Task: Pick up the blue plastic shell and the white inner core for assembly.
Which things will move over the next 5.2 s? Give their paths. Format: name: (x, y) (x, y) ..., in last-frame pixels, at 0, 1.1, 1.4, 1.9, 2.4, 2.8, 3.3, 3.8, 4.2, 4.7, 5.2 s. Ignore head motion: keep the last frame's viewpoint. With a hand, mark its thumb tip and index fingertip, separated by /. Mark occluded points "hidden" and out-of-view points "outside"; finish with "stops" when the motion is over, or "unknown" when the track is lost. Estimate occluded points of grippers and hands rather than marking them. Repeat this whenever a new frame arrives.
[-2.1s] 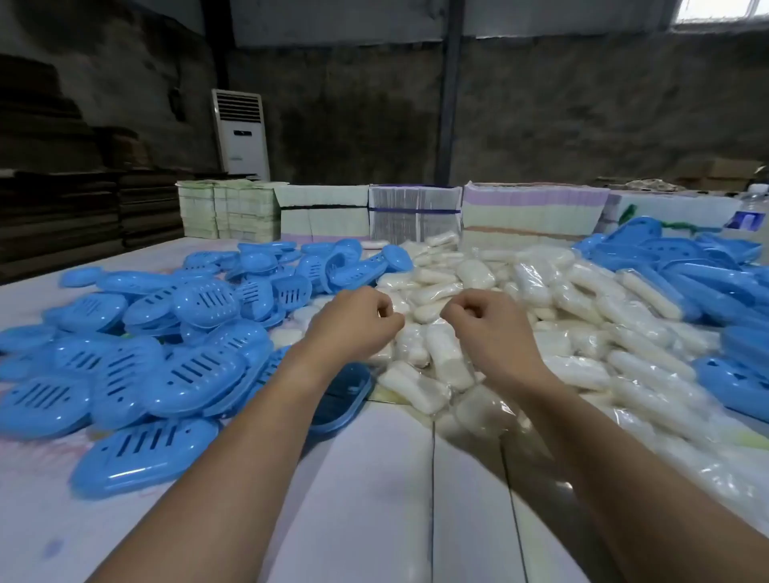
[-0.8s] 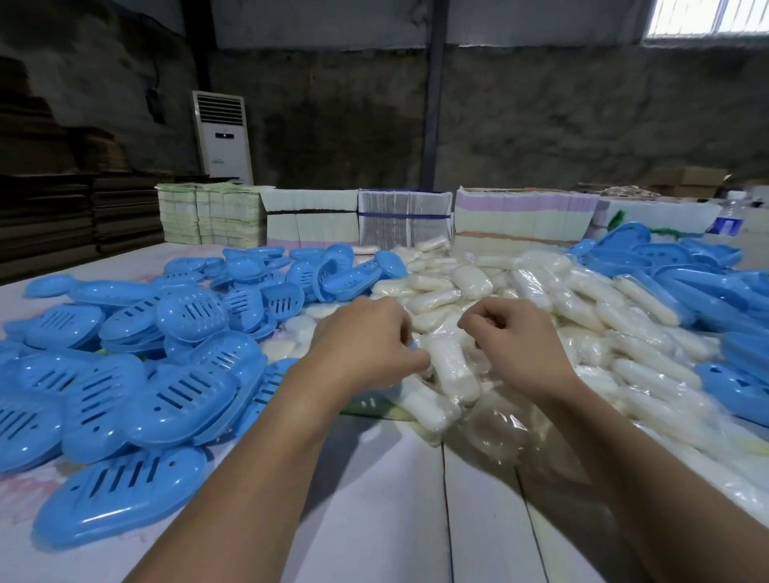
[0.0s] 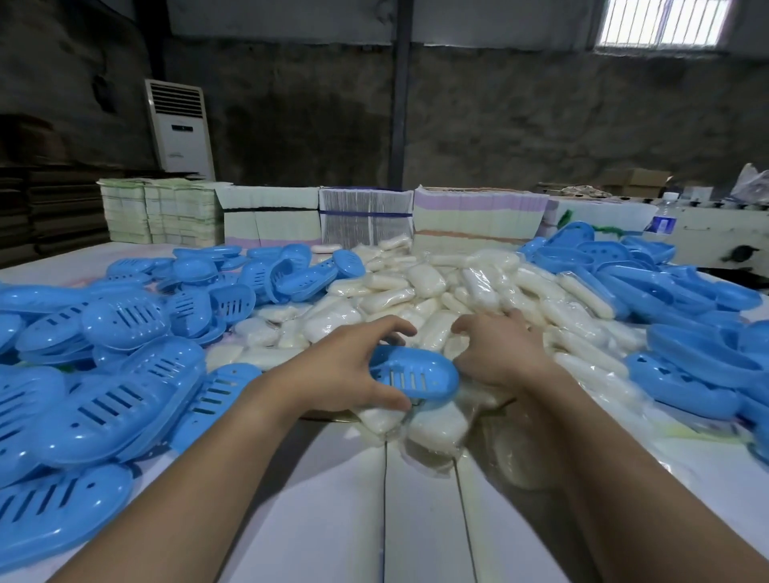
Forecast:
blue slotted plastic tray: (412, 374) (409, 373) (406, 365) (413, 365) (421, 368) (423, 368) (429, 372) (418, 357) (414, 328) (422, 320) (430, 332)
wrapped white soap bar: hidden (407, 354) (404, 360) (411, 362) (419, 364) (421, 364) (424, 366) (409, 355) hidden hidden hidden
blue perforated plastic lid: hidden hidden hidden hidden hidden (585, 293) (441, 328) (428, 335) (426, 311) (428, 309) (436, 322)
left hand: (410, 403)/(418, 335) (416, 391)/(393, 320) (414, 393)/(393, 322) (420, 395)/(400, 329) (426, 399)/(411, 336) (428, 401)/(414, 340) (434, 399)/(410, 320) (433, 375)/(406, 315) (424, 334)/(398, 298) (414, 305)/(420, 294) (424, 309)/(432, 296)
right hand: (457, 357)/(453, 324) (406, 359)/(424, 333) (433, 359)/(422, 340) (428, 343)/(420, 326) (635, 345)/(625, 325) (587, 311)/(564, 273) (472, 314)/(464, 292) (437, 358)/(435, 317) (432, 349)/(437, 301) (429, 338)/(432, 296) (436, 324)/(429, 291)

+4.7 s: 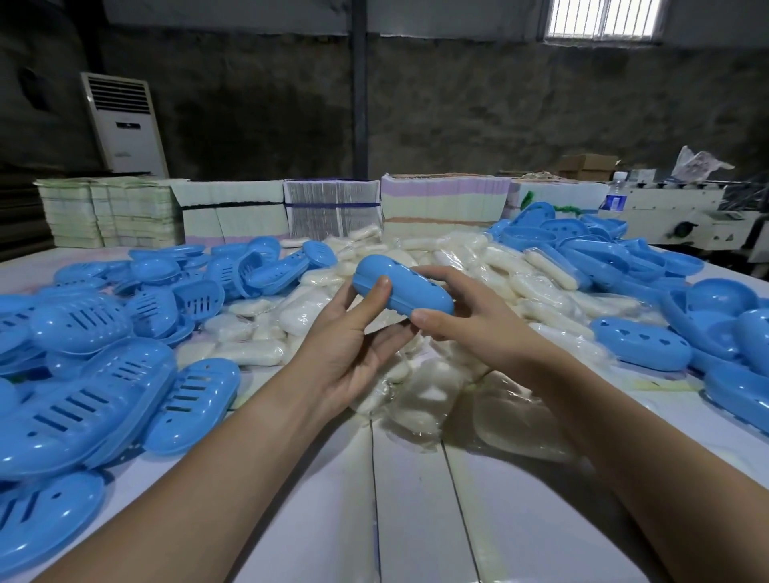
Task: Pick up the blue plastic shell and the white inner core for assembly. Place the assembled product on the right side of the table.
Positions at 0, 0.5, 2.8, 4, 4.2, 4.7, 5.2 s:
blue slotted plastic tray: (399, 296) (408, 307) outside stops
blue perforated plastic lid: (404, 285) (413, 297) outside stops
blue slotted plastic tray: (192, 405) (192, 405) hidden (192, 411) (187, 407) (374, 297) (395, 334)
right hand: (407, 314)/(407, 273) (413, 299)/(403, 268) unknown

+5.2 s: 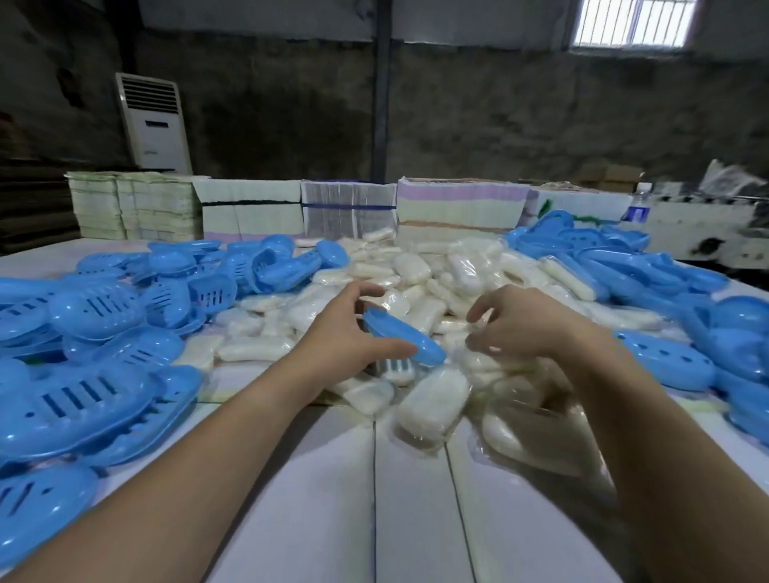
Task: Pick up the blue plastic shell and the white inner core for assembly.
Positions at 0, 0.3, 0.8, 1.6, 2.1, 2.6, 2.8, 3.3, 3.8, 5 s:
blue slotted plastic tray: (402, 337) (404, 345) (412, 351) (411, 354) (409, 355) (423, 357) stops
wrapped white soap bar: hidden (472, 357) (408, 317) (407, 347) (407, 350) (421, 353) stops
left hand: (413, 349)/(389, 293) (415, 358)/(391, 295) (416, 374)/(390, 303) (413, 372)/(392, 317) (413, 375)/(391, 314) (430, 384)/(410, 329) (430, 385)/(410, 330) (424, 390)/(406, 337) (426, 389)/(411, 336) (427, 388)/(413, 333)
right hand: (470, 338)/(464, 320) (483, 379)/(455, 340) (410, 308)/(414, 285) (439, 343)/(424, 314) (427, 321)/(418, 308) (510, 277)/(497, 265) (679, 292)/(672, 274) outside outside outside

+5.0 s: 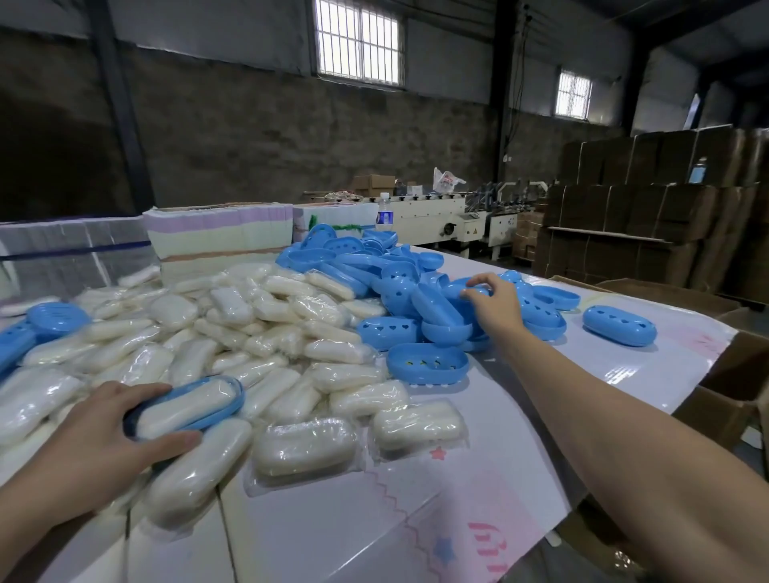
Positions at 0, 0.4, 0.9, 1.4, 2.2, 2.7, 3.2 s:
blue slotted plastic tray: (185, 409) (185, 406) (159, 369) (157, 365) (173, 359) (175, 360) (181, 348)
wrapped white soap bar: (185, 406) (183, 403) (151, 363) hidden hidden hidden hidden
blue perforated plastic lid: (466, 292) (399, 249) (196, 316) (164, 341) (176, 344) (176, 346) (180, 332)
left hand: (193, 443)/(176, 387) (199, 436)/(171, 383) (161, 386)/(151, 356) (142, 361)/(145, 350) (145, 347)/(165, 336) (145, 349)/(164, 339) (145, 351)/(158, 333)
right hand: (464, 289)/(466, 286) (390, 256)/(402, 249) (192, 318)/(203, 299) (153, 346)/(152, 326) (172, 345)/(157, 327) (174, 347)/(152, 323) (169, 366)/(161, 311)

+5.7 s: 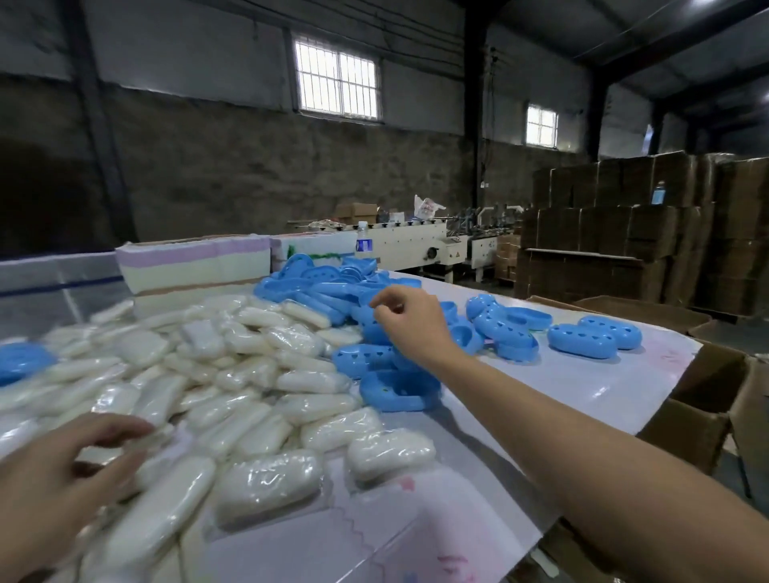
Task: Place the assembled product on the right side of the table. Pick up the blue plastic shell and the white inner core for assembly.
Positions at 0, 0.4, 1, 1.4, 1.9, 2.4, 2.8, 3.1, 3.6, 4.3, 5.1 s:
blue slotted plastic tray: outside outside outside outside outside (45, 454) (70, 464) (95, 467) (110, 468) (80, 450) (76, 420)
wrapped white soap bar: hidden hidden hidden hidden hidden hidden hidden hidden (238, 347) (119, 429) (98, 408)

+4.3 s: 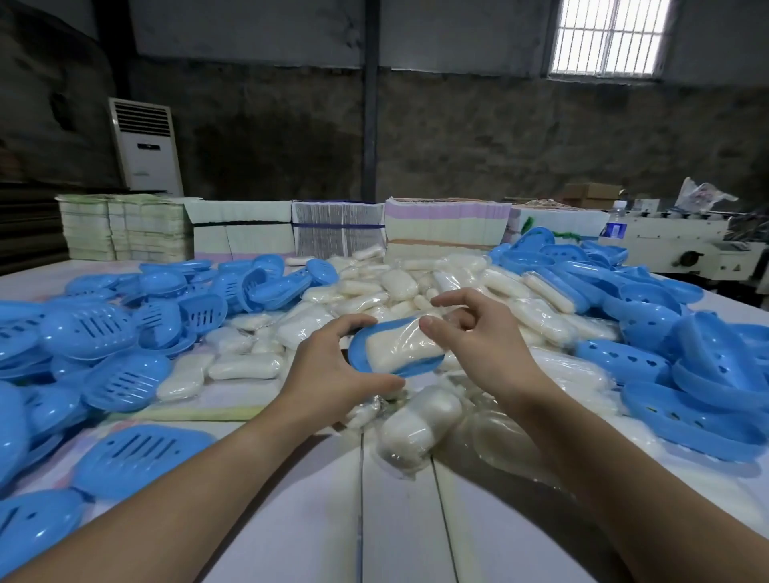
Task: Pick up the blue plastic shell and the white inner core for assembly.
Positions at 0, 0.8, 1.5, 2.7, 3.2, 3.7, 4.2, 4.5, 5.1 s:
blue slotted plastic tray: (396, 349) (406, 324) (423, 349) (453, 385) (422, 344) (410, 325) (412, 331) (415, 342) (418, 322)
wrapped white soap bar: (404, 344) (401, 321) (420, 344) (447, 381) (421, 343) (388, 323) hidden hidden hidden
blue perforated plastic lid: hidden hidden hidden (614, 274) (450, 301) (421, 310) (417, 322) (418, 334) (417, 310)
left hand: (403, 388)/(383, 321) (404, 356)/(388, 303) (424, 379)/(407, 322) (447, 421)/(442, 358) (427, 369)/(414, 329) (421, 334)/(407, 312) (412, 321)/(410, 309) (415, 323)/(416, 317) (403, 314)/(393, 299)
right hand: (422, 318)/(429, 303) (439, 302)/(422, 289) (455, 333)/(440, 314) (581, 285)/(612, 233) (451, 297)/(477, 263) (430, 317)/(427, 292) (423, 331)/(417, 302) (419, 339)/(412, 310) (420, 345)/(427, 293)

